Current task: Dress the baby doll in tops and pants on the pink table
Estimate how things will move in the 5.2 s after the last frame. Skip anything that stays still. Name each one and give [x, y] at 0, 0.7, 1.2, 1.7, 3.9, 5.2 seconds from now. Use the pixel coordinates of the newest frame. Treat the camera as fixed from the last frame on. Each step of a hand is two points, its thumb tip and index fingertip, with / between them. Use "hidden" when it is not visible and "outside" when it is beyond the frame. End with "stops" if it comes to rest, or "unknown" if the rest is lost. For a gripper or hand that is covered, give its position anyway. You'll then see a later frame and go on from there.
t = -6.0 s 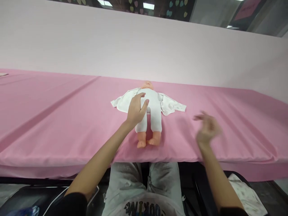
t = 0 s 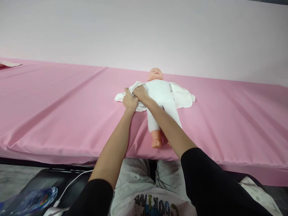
left hand: [135, 99]/[131, 90] [129, 96]/[129, 91] [127, 96]/[125, 91] [127, 96]/[123, 89] [131, 95]/[130, 94] [157, 97]/[155, 95]

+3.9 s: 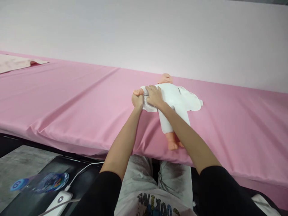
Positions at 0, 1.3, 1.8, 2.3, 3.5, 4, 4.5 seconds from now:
baby doll: [171, 100] [172, 100] [166, 100] hidden [160, 99] [160, 97] [160, 95]
white baby top: [186, 100] hidden [183, 97] [176, 103] [177, 103] stops
left hand: [140, 96]/[140, 94] [167, 99]/[164, 97] [159, 98]/[158, 97] unknown

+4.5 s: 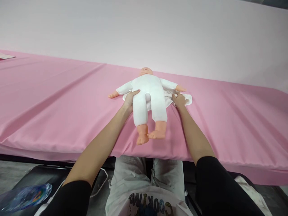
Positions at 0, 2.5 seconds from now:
baby doll: [148, 91] [109, 86]
white baby top: [168, 100] [158, 98]
left hand: [142, 90]/[140, 90] [126, 92]/[129, 88]
right hand: [174, 94]/[176, 95] [117, 81]/[121, 81]

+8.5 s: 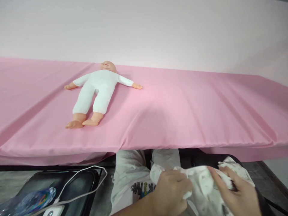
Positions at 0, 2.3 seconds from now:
left hand: [187, 191]/[185, 198] [194, 211]/[197, 199]

